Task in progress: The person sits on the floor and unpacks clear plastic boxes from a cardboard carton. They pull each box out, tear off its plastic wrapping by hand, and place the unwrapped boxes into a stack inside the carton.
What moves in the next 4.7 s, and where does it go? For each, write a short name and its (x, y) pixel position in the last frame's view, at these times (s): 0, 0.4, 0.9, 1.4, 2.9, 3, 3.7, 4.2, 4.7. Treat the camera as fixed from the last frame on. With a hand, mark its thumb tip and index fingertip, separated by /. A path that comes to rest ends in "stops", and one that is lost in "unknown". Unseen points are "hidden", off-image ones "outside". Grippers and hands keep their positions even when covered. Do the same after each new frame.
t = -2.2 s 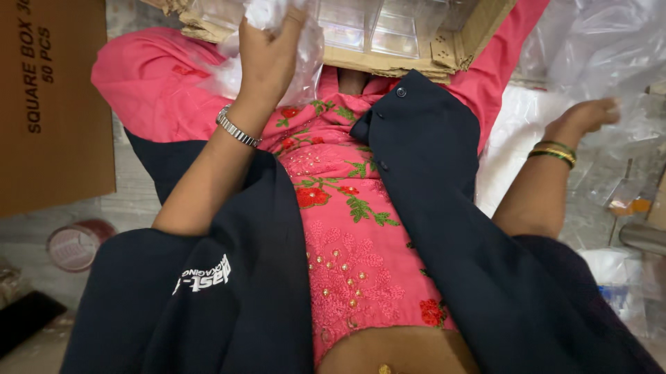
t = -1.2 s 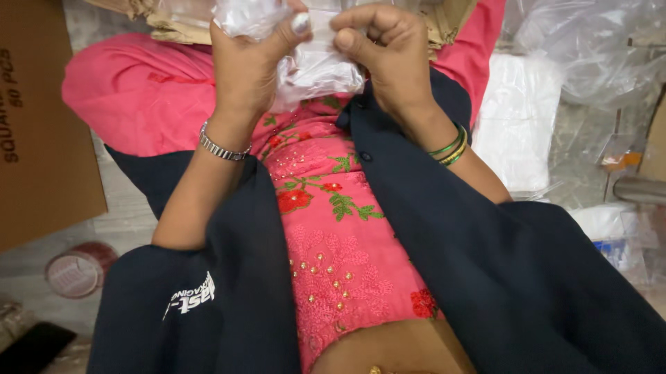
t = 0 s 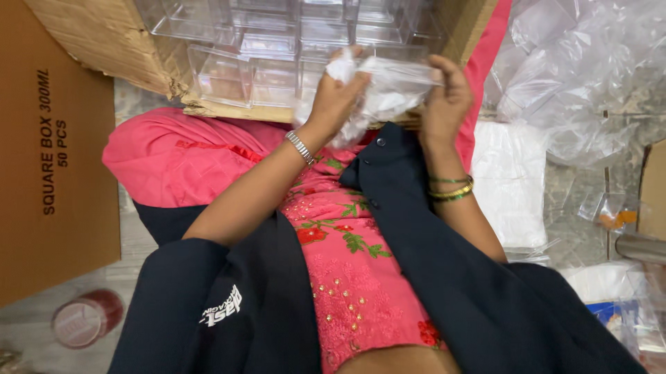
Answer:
bunch of thin clear plastic bags: (364, 88) (298, 92) (290, 83) (298, 126) (347, 112) (351, 115) (290, 109) (317, 122) (329, 135)
clear square plastic box: hidden (407, 101) (363, 123) (398, 134) (415, 139) (439, 145) hidden hidden hidden
left hand: (368, 71)/(367, 63) (374, 69)/(366, 90) (355, 63)/(361, 66) (358, 66)/(371, 93) (387, 89)/(381, 84) (394, 107)/(392, 101) (247, 71)/(249, 87) (302, 81)/(300, 80) (332, 117)/(316, 97)
right hand: (434, 69)/(431, 56) (444, 86)/(413, 60) (433, 90)/(426, 53) (443, 92)/(427, 80) (418, 125)/(386, 112) (418, 144)/(385, 130) (613, 66)/(611, 89) (333, 90)/(340, 83) (363, 104)/(380, 98)

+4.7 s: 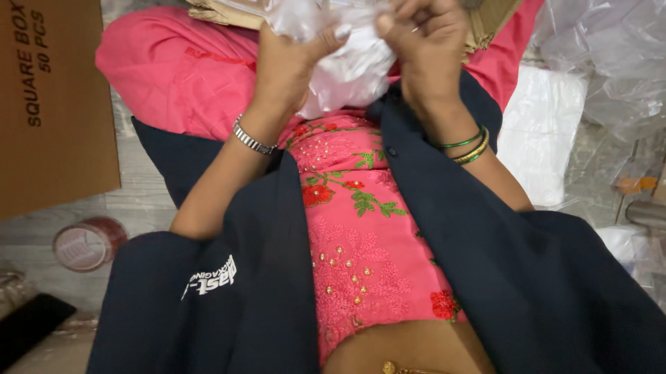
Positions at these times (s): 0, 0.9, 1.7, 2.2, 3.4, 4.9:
bunch of thin clear plastic bags: (338, 57) (343, 62) (330, 26) (332, 15) (349, 50) (287, 37)
clear square plastic box: hidden hidden (350, 21) (387, 61) hidden hidden
left hand: (343, 32)/(326, 4) (335, 11)/(338, 14) outside (354, 11)/(359, 9) (340, 34)/(347, 8) (267, 1)/outside
right hand: (383, 17)/(404, 12) (422, 10)/(406, 21) outside (394, 25)/(361, 8) (439, 12)/outside (343, 22)/(340, 28)

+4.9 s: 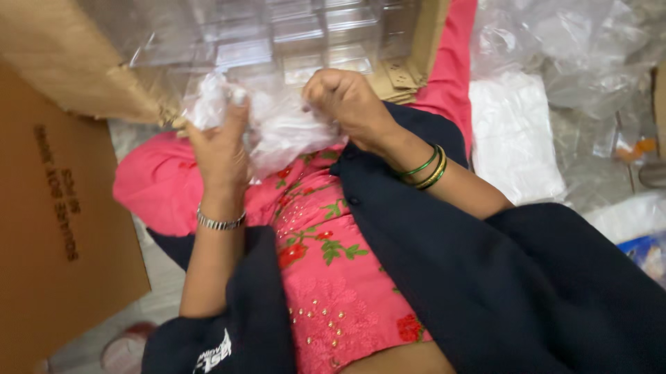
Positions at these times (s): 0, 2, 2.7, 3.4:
bunch of thin clear plastic bags: (265, 125) (214, 86) (231, 128) (260, 117)
clear square plastic box: hidden (280, 60) (307, 89) (328, 126)
left hand: (242, 102)/(221, 89) (202, 42)/(203, 32) (268, 87)/(278, 72) (300, 106)/(306, 94)

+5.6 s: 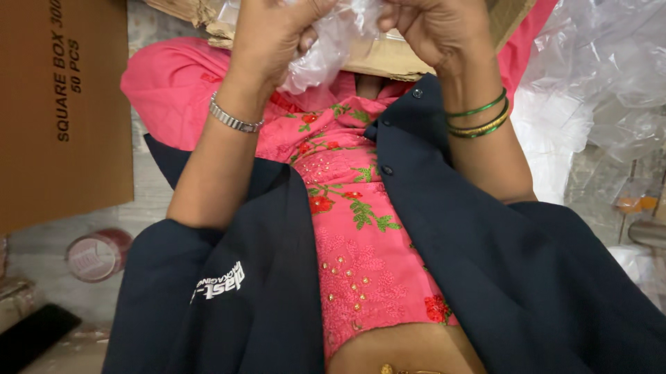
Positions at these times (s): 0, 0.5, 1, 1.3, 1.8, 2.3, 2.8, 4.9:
bunch of thin clear plastic bags: (328, 42) (314, 32) (333, 12) (323, 25) (292, 65) (311, 66) (294, 1) hidden
left hand: outside/(314, 4) outside/(295, 5) outside outside (292, 4)/(295, 7) outside/(252, 9) outside unknown

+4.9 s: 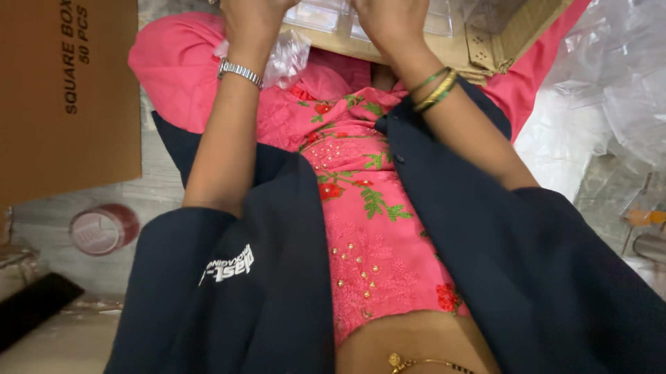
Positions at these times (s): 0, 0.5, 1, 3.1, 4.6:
bunch of thin clear plastic bags: hidden (290, 61) (281, 54) hidden (340, 9)

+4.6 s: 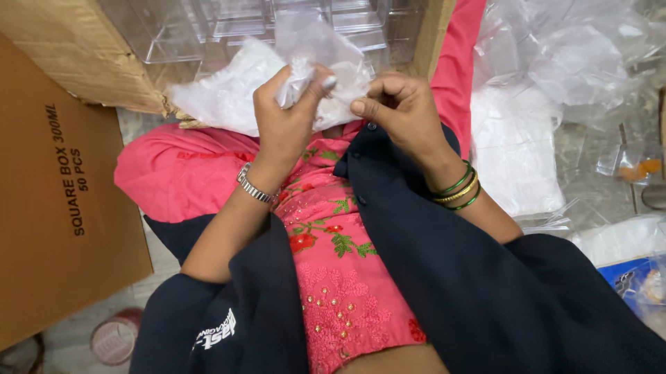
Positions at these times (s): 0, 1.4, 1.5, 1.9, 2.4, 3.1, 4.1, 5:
bunch of thin clear plastic bags: (276, 88) (342, 119) (304, 107) (315, 101) (326, 114) (316, 104) (324, 111) (304, 107)
clear square plastic box: hidden (360, 72) (360, 72) (353, 81) (368, 101) (423, 136) hidden hidden
left hand: (330, 81)/(328, 77) (322, 85)/(323, 102) (300, 77)/(307, 90) (322, 57)/(318, 69) (332, 73)/(329, 72) (343, 89)/(339, 88) (303, 76)/(327, 74) (305, 101)/(296, 85)
right hand: (354, 110)/(356, 101) (411, 81)/(392, 101) (379, 135)/(369, 141) (392, 46)/(381, 21) (404, 77)/(402, 49) (411, 118)/(408, 99) unknown

